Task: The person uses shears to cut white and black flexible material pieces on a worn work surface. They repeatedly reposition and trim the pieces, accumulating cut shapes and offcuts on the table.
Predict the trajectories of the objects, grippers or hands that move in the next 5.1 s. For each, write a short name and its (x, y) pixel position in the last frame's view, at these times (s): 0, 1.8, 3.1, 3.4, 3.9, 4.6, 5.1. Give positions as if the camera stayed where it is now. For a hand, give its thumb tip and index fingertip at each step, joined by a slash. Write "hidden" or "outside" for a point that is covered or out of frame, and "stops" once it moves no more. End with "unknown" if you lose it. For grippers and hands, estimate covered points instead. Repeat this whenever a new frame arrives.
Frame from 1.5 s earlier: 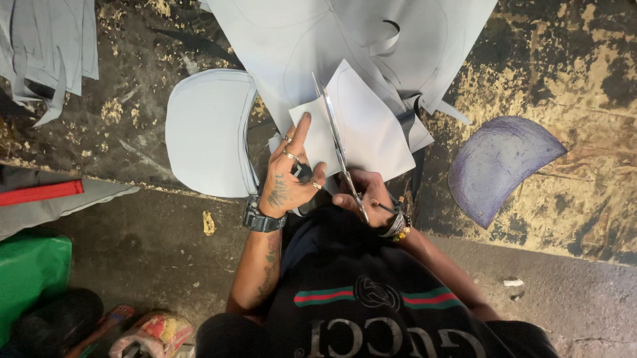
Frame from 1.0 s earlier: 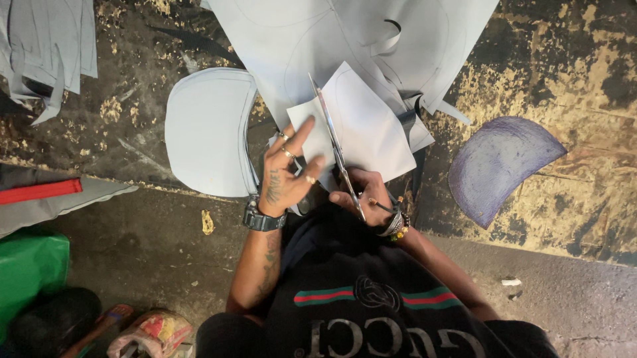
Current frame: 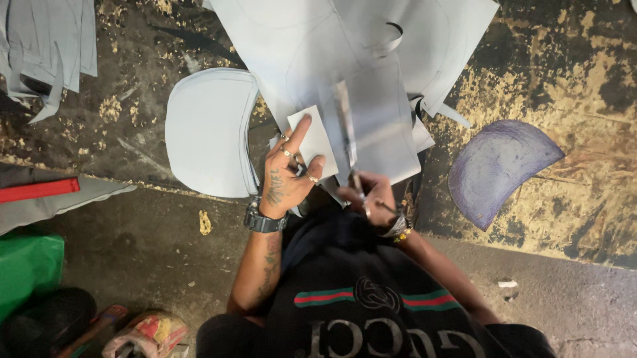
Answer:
metal shears: (351, 159) (438, 149) (421, 160) (359, 184) (321, 220) (305, 212) (296, 202)
white brim-shaped material piece: hidden hidden (224, 129) (243, 136) (247, 147) (236, 144) (229, 157)
left hand: (319, 161)/(304, 116) (381, 29)/(370, 9) (212, 142)/(197, 135) (207, 142)/(206, 138) (205, 130)/(218, 131) (192, 131)/(189, 140) (185, 138)/(182, 140)
right hand: (337, 189)/(350, 194) (408, 174)/(411, 180) (396, 184)/(400, 190) (358, 217)/(361, 218) (343, 251)/(337, 242) (318, 245)/(323, 241) (304, 238)/(315, 233)

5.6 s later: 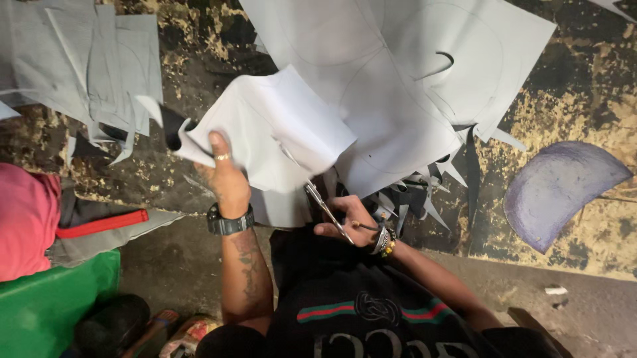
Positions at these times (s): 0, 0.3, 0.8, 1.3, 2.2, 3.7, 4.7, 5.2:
metal shears: (314, 191) (317, 187) (313, 183) (308, 176) (430, 156) (386, 145) (387, 154) (477, 139)
white brim-shaped material piece: (257, 139) (261, 146) (264, 161) (267, 166) (307, 182) hidden hidden (250, 79)
left hand: (215, 133)/(195, 128) (217, 145)/(189, 126) (226, 148)/(203, 126) (236, 148)/(229, 129) (291, 147)/(286, 144) (319, 141)/(302, 129) (327, 115)/(280, 107) (267, 109)/(217, 132)
right hand: (317, 230)/(338, 222) (318, 227)/(330, 215) (312, 223)/(321, 212) (305, 216)/(311, 199) (386, 202)/(392, 194) (362, 178)/(363, 184) (367, 186)/(374, 195) (445, 165)/(436, 162)

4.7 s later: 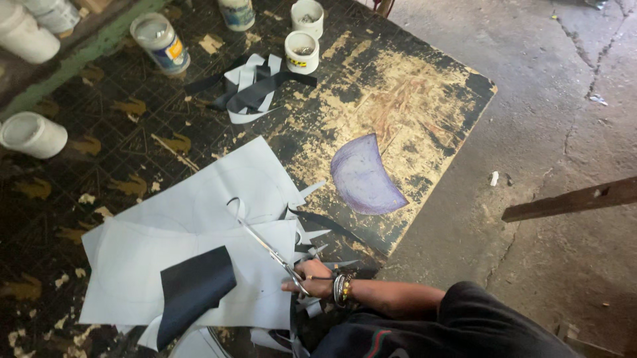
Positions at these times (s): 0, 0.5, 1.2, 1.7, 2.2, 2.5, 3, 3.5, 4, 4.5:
metal shears: (276, 257) (319, 199) (299, 207) (293, 212) (233, 245) (208, 238) (268, 258) (274, 263) (279, 263) (279, 259)
white brim-shaped material piece: hidden (157, 305) (177, 327) (175, 326) (164, 318) (193, 303) (213, 297) (212, 293) (206, 296) (213, 295)
left hand: (220, 273)/(188, 300) (185, 313)/outside (200, 354)/outside outside (162, 334)/(158, 332) (232, 298)/(228, 288) (241, 283)/(237, 274) (247, 274)/(247, 268) (241, 276)/(246, 262) (245, 275)/(255, 262)
right hand: (283, 287)/(298, 288) (320, 227)/(317, 230) (307, 233)/(314, 237) (304, 238)/(315, 240) (261, 267)/(256, 272) (229, 287)/(237, 280) (291, 289)/(292, 274) (302, 292)/(301, 275) (299, 292)/(303, 273) (301, 284)/(307, 278)

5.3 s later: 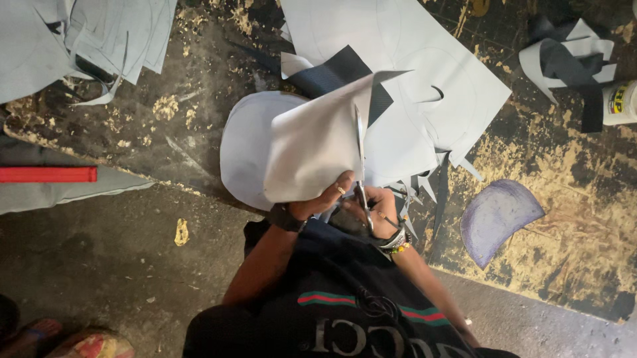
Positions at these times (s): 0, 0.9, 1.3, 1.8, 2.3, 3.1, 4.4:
metal shears: (361, 169) (353, 215) (368, 207) (365, 201) (364, 185) (370, 178) (420, 149)
white brim-shaped material piece: (318, 139) (331, 185) (308, 120) (312, 126) (322, 133) (339, 140) (331, 161)
left hand: (342, 177)/(344, 162) (315, 151)/(325, 133) (324, 160)/(316, 137) (328, 161)/(322, 145) (338, 169)/(330, 155) (349, 178)/(341, 164) (323, 169)/(309, 115)
right hand: (344, 205)/(349, 206) (358, 250)/(376, 244) (364, 239)/(369, 238) (355, 232)/(365, 235) (349, 222)/(351, 220) (346, 216)/(348, 213) (372, 183)/(387, 191)

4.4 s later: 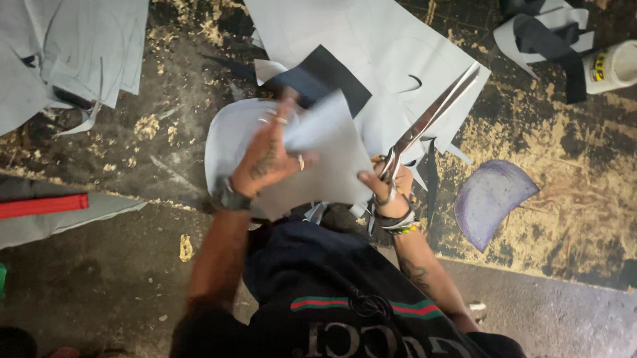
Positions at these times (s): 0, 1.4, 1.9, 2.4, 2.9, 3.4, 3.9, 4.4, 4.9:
metal shears: (410, 137) (352, 165) (356, 164) (365, 161) (375, 156) (381, 161) (384, 167) stops
white brim-shaped material piece: (320, 154) (325, 94) (327, 106) (335, 93) (348, 113) (345, 124) (323, 127) (325, 137) (335, 137)
left hand: (312, 164)/(295, 108) (342, 132)/(322, 103) (342, 137)/(334, 114) (349, 146)/(318, 113) (348, 161)/(328, 125) (340, 175)/(330, 140) (323, 160)/(309, 127) (315, 165)/(309, 124) (312, 174)/(315, 135)
right hand: (364, 175)/(379, 182) (334, 206)/(337, 190) (336, 194)/(345, 201) (344, 190)/(350, 196) (353, 186)/(358, 192) (361, 190)/(366, 195) (364, 199)/(372, 207) stops

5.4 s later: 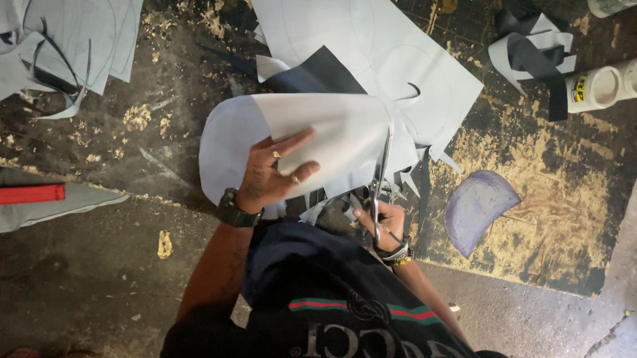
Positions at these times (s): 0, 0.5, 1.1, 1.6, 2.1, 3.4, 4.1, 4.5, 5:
metal shears: (379, 184) (376, 183) (377, 183) (374, 191) (370, 190) (355, 190) (349, 188) (392, 173) (388, 171)
white brim-shaped material piece: (326, 137) (322, 136) (325, 148) (319, 150) (314, 160) (303, 183) (295, 185) (222, 72) (257, 138)
left hand: (314, 167)/(312, 138) (312, 170)/(312, 127) (306, 175)/(317, 136) (305, 170)/(316, 137) (302, 176)/(327, 144) (310, 187)/(335, 163) (306, 190)/(328, 169) (174, 103)/(139, 89) (261, 197)/(255, 197)
right hand: (356, 210)/(365, 219) (358, 213)/(367, 218) (358, 211)/(370, 220) (362, 218)/(373, 222) (361, 219)/(374, 223) (349, 220)/(367, 222) (345, 215)/(357, 219) (371, 198)/(375, 201) (370, 198)/(378, 207)

